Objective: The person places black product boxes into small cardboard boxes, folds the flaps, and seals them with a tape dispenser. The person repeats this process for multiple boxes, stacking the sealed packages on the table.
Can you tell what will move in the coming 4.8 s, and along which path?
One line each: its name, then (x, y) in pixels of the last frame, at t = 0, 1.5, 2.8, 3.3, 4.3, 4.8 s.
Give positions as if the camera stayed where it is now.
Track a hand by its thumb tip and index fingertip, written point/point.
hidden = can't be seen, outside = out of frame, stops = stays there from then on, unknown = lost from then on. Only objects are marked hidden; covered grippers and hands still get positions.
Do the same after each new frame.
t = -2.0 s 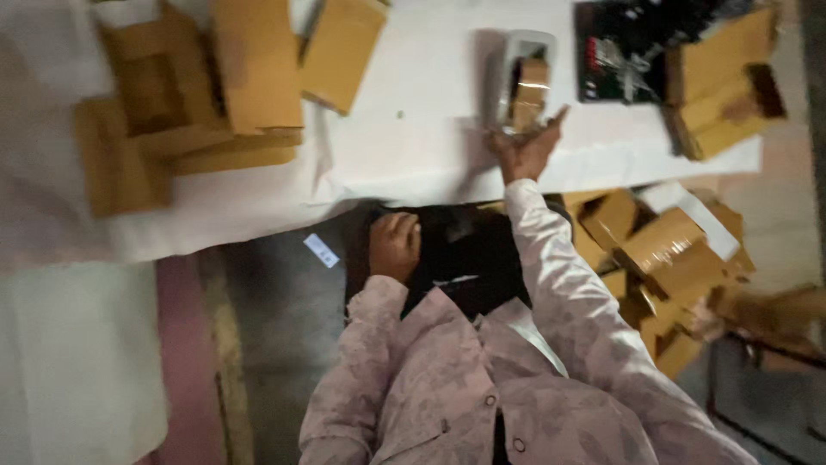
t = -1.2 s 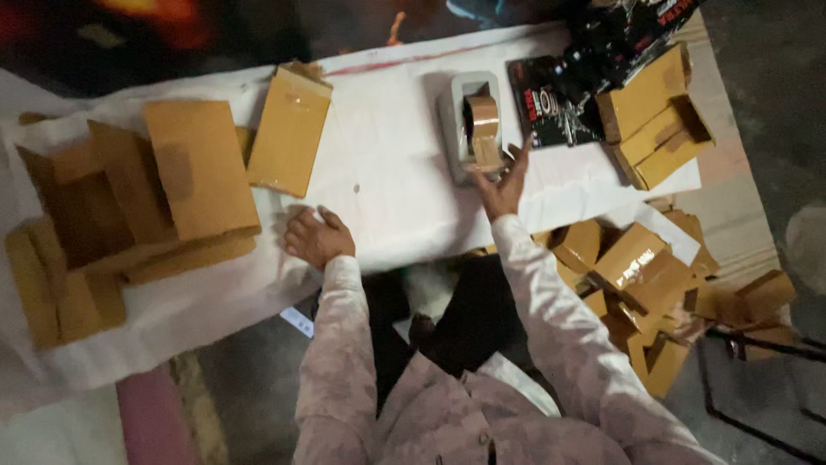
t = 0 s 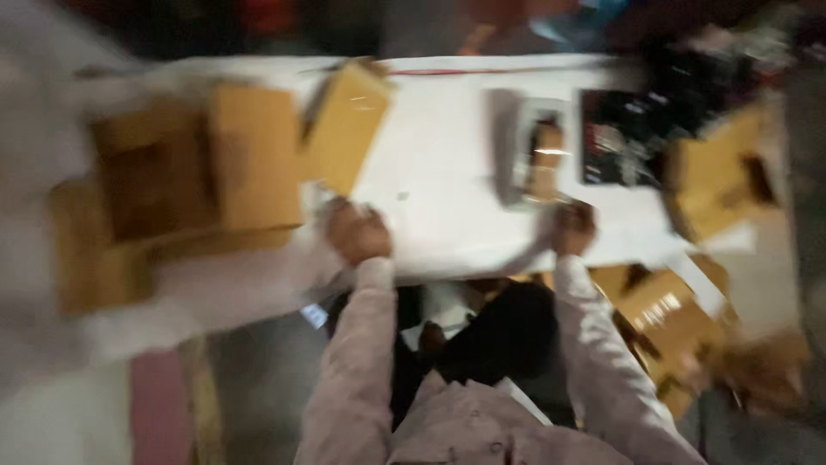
brown cardboard box with loose flaps: (725, 181) (824, 184) (326, 110) stops
closed yellow-brown cardboard box: (709, 121) (709, 121) (709, 121) (716, 124) (251, 101) (257, 113)
left hand: (367, 204)/(351, 206) (359, 209)/(336, 207) (347, 207)/(328, 211) (344, 204)/(326, 207) (326, 199)/(310, 195) (330, 199)/(314, 195)
right hand: (570, 202)/(571, 200) (735, 226)/(752, 217) (656, 144)/(728, 146) (660, 146)/(690, 154) (290, 169)/(272, 124) (347, 232)/(343, 213)

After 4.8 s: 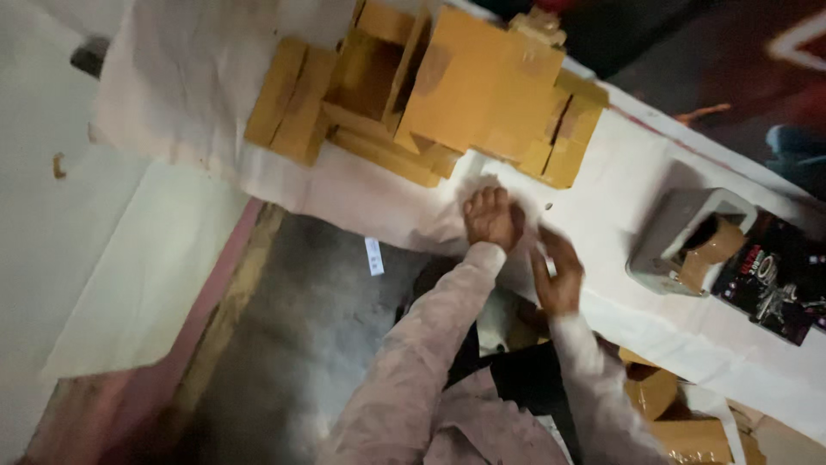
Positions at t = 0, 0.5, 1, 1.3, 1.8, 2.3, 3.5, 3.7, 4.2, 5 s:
small orange-brown cardboard box: (454, 80) (454, 80) (454, 80) (454, 80) (454, 80) (456, 108) (572, 254) (555, 252) (567, 254) (569, 248)
black ULTRA product box: hidden hidden outside outside (776, 250) (786, 246) (692, 332) (649, 308) (622, 277) (580, 266)
left hand: (515, 211)/(505, 199) (503, 214)/(500, 212) (512, 213)/(507, 211) (509, 214)/(502, 210) (510, 209)/(503, 209) (477, 169)/(442, 142) (547, 280)/(549, 277) (526, 293)/(523, 272) (524, 272)/(520, 267) (532, 282)/(519, 270)
right hand: (534, 250)/(540, 232) (698, 357)/(700, 352) outside outside (769, 288)/(773, 289) (740, 262)/(812, 287) (768, 365)/(763, 341) (698, 304)/(692, 289) (640, 243)/(652, 244) (615, 265)/(628, 218)

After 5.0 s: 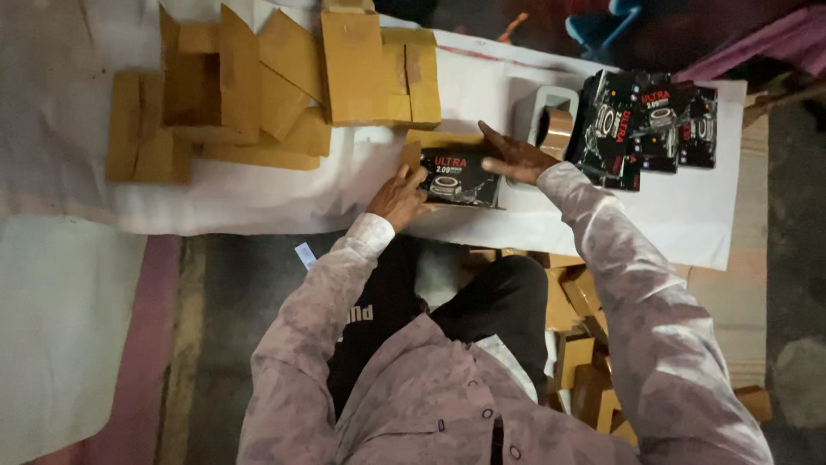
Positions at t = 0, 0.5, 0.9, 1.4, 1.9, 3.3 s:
small orange-brown cardboard box: (452, 169) (453, 179) (462, 169) (464, 153) (456, 150) (478, 150)
black ULTRA product box: (460, 178) (462, 177) (460, 165) (474, 155) (457, 151) hidden
left hand: (428, 209)/(415, 203) (466, 225)/(447, 145) (462, 204)/(470, 124) (479, 188)/(490, 129) (472, 182)/(458, 149) (543, 191)/(499, 127)
right hand: (485, 165)/(484, 122) (488, 144)/(466, 148) (490, 199)/(487, 198) (526, 168)/(520, 160) (466, 175)/(472, 159) (559, 158)/(565, 166)

